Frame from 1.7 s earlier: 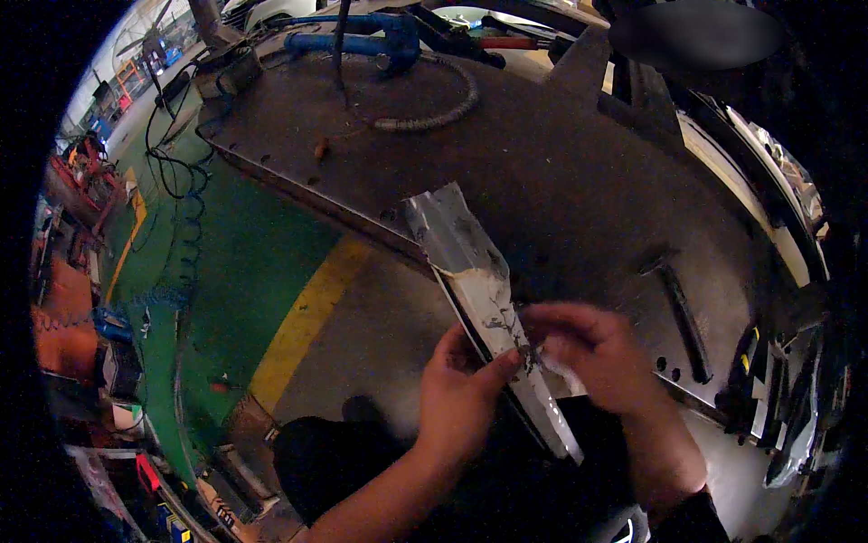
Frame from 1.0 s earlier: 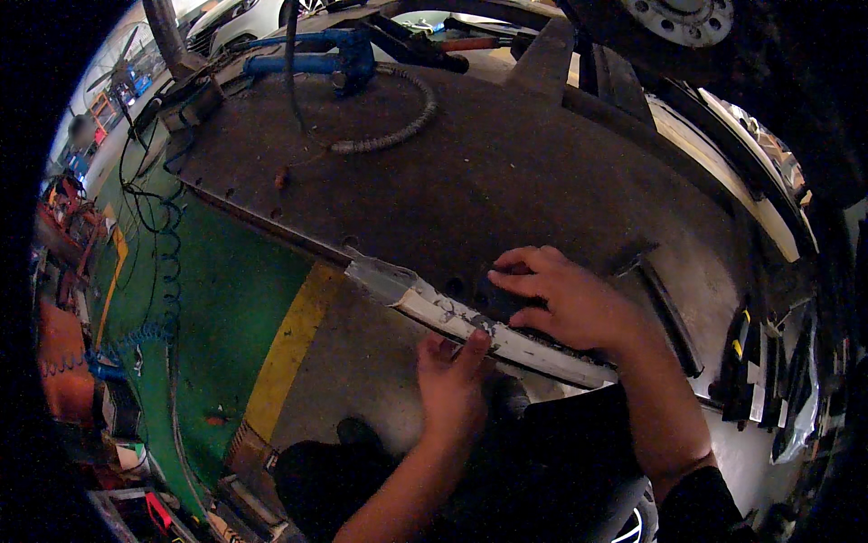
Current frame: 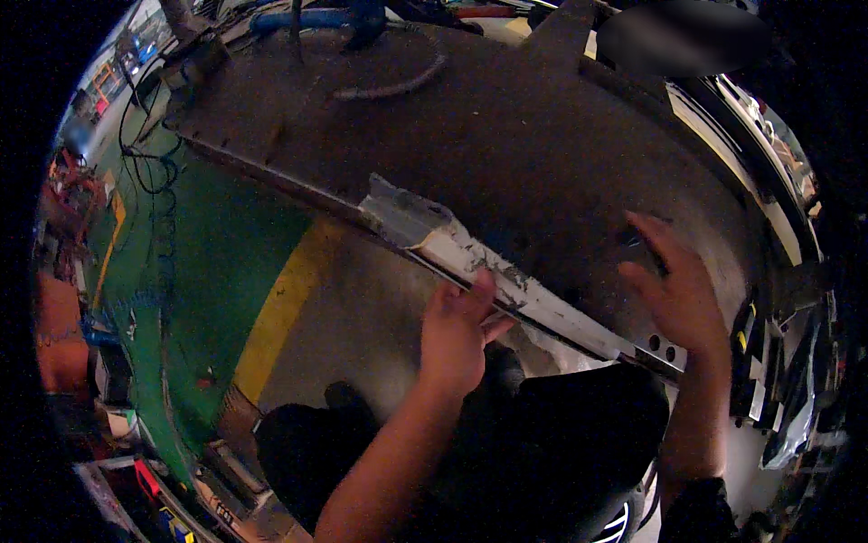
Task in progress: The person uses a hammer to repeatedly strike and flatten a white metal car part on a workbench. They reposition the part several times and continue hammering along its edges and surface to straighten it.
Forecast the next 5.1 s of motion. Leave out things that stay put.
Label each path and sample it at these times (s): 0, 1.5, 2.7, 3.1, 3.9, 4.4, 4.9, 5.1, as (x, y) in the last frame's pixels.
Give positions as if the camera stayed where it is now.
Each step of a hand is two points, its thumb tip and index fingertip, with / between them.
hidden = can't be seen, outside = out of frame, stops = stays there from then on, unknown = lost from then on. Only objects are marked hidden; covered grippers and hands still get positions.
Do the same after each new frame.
white and grey metal car panel: (488, 274) (499, 248) (513, 249) (501, 249) (499, 251) (506, 247) (504, 248) (497, 247)
dark body hammer: (648, 252) (588, 306) (591, 309) (574, 318) (566, 310) (633, 323) (596, 353) (558, 308)
left hand: (483, 279)/(482, 276) (467, 219)/(478, 240) (477, 224)/(483, 233) (464, 227)/(481, 237) (465, 227)/(468, 244) (473, 222)/(474, 245) (464, 224)/(477, 234) (466, 225)/(468, 243)
right hand: (628, 274)/(638, 219) (612, 360)/(611, 303) (597, 367)/(609, 297) (590, 373)/(594, 314) (589, 366)/(597, 310) (624, 375)/(634, 325) (592, 381)/(597, 329) (592, 371)/(595, 314)

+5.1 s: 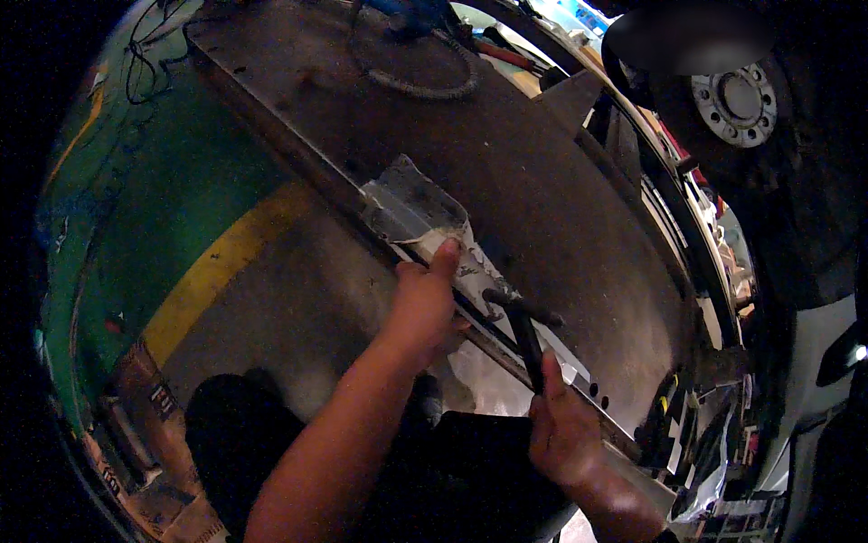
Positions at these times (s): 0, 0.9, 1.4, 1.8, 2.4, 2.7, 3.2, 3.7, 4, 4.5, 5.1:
white and grey metal car panel: (471, 276) (471, 276) (469, 280) (474, 289) (436, 310) (376, 309) (396, 298) (489, 292) (526, 269) (496, 274) (460, 294)
dark body hammer: (528, 342) (533, 357) (534, 352) (607, 367) (622, 337) (629, 344) stops
left hand: (454, 245)/(440, 264) (449, 244)/(446, 260) (451, 247)/(443, 267) (457, 256)/(456, 264) (451, 317)/(432, 289) (389, 335)/(357, 292) (406, 323)/(374, 308) (458, 388)/(413, 269) (475, 410)/(425, 278) (463, 399)/(425, 312) (451, 366)/(417, 311)
right hand: (540, 407)/(553, 356) (533, 406)/(548, 360) (532, 406)/(556, 351) (592, 413)/(608, 374) (619, 359)/(629, 349) (603, 363)/(615, 342) (423, 406)/(409, 356) (514, 350)/(488, 313) (527, 361)/(500, 324) (477, 389)/(465, 352) (449, 409)/(448, 359)

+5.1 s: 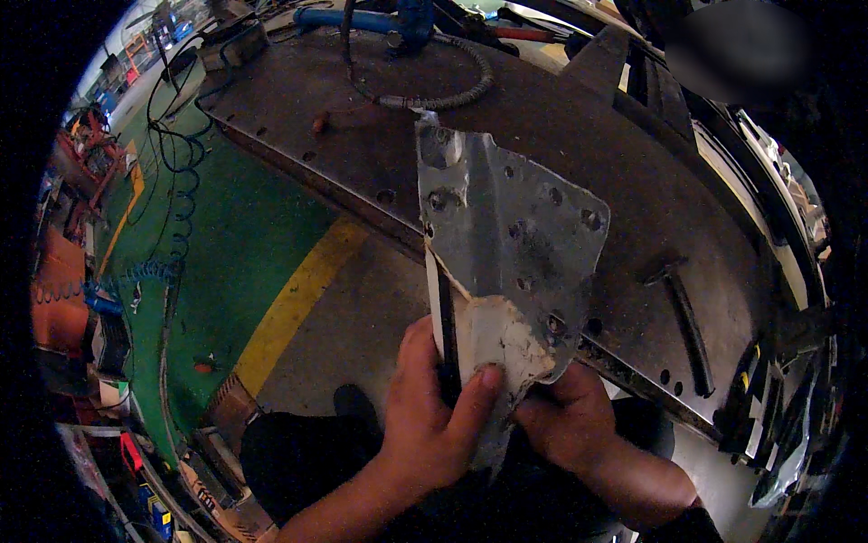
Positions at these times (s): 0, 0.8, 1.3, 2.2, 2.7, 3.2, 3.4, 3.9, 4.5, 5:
white and grey metal car panel: (499, 301) (548, 281) (521, 252) (443, 318) (472, 314) (495, 284) (501, 279) (492, 270) (508, 276) (510, 254)
left hand: (491, 375)/(458, 325) (517, 413)/(495, 331) (506, 397)/(460, 326) (478, 357)/(464, 337) (501, 335)/(490, 321) (537, 310)/(526, 298) (544, 299)/(532, 289) (525, 293)/(527, 286) (494, 249)/(488, 250) (511, 247)/(492, 259)
right hand: (501, 412)/(499, 364) (575, 362)/(558, 301) (527, 397)/(512, 338) (549, 391)/(527, 337) (564, 295)/(565, 252) (556, 296)/(543, 277) (567, 294)/(556, 278) (559, 310)/(556, 279) (676, 321)/(688, 297) (704, 342)/(706, 328)

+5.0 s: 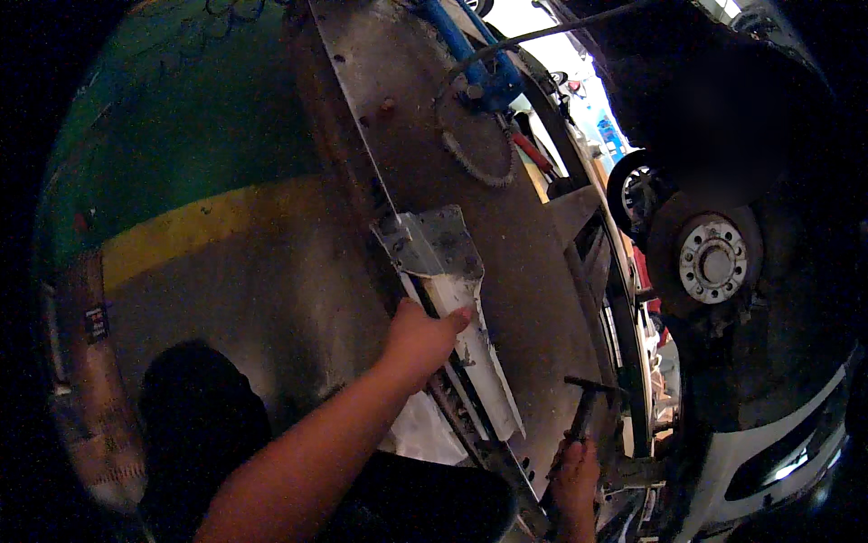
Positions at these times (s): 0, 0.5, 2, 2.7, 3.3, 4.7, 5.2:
dark body hammer: (580, 421) (511, 401) (504, 387) (507, 398) (505, 394) (509, 410) (510, 419)
right hand: (569, 448)/(571, 440) (502, 445)/(530, 400) (499, 435)/(533, 388) (496, 445)/(525, 402) (494, 439)/(522, 398) (491, 444)/(512, 406) (492, 454)/(524, 419)

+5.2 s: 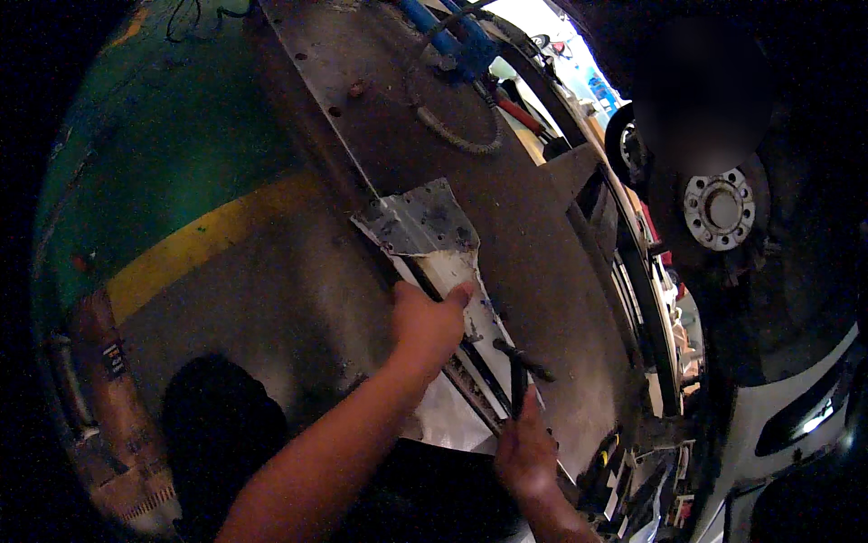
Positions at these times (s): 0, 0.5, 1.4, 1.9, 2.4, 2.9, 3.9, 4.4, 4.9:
white and grey metal car panel: (461, 301) (461, 297) (467, 300) (458, 296) (457, 304) (411, 327) (481, 324) (533, 329) (572, 338)
dark body hammer: (518, 388) (536, 400) (520, 389) (526, 394) (555, 430) (575, 386) (591, 395) stops
left hand: (464, 286)/(417, 287) (463, 285)/(421, 285) (463, 285)/(417, 285) (462, 284)/(418, 283) (459, 287)/(437, 286) (391, 291)/(388, 293) (492, 393)/(478, 275) (498, 489)/(515, 385) (482, 451)/(479, 357)
right hand: (508, 425)/(535, 385) (514, 430)/(542, 392) (506, 426)/(529, 391) (511, 426)/(534, 384) (536, 440)/(555, 412) (569, 400)/(579, 389) (458, 404)/(441, 371) (530, 396)/(519, 363) (532, 425)/(528, 382)

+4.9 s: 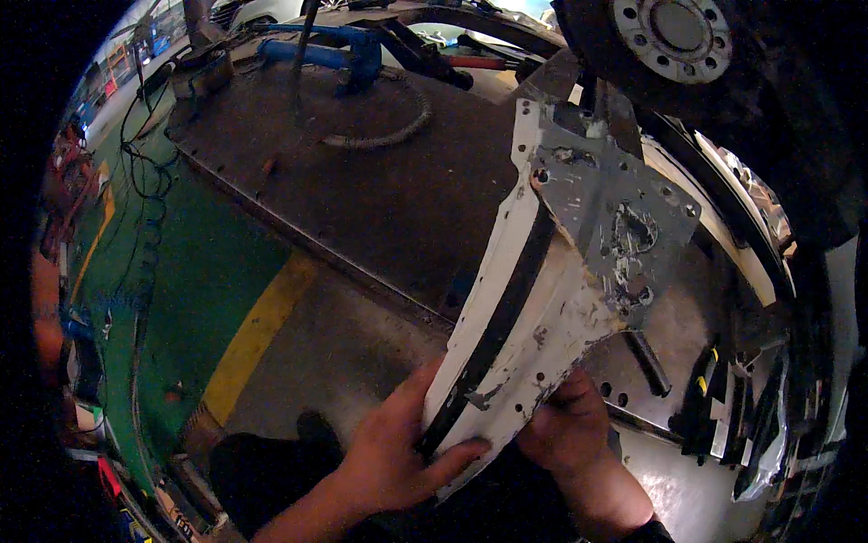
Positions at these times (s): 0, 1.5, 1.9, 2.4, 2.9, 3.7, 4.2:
white and grey metal car panel: (556, 292) (481, 317) (259, 301) (338, 324) (348, 361) (434, 320) (442, 297)
left hand: (477, 452)/(443, 357) (450, 431)/(435, 382) (357, 396)/(381, 364) (387, 394)/(367, 356) (404, 403)/(400, 383) (455, 345)/(445, 330) (464, 327)/(448, 311)
right hand: (529, 413)/(525, 360) (454, 462)/(459, 397) (453, 459)/(465, 416) (514, 418)/(521, 406) (518, 420)/(525, 405) (548, 325)/(544, 281) (548, 360)/(549, 324)

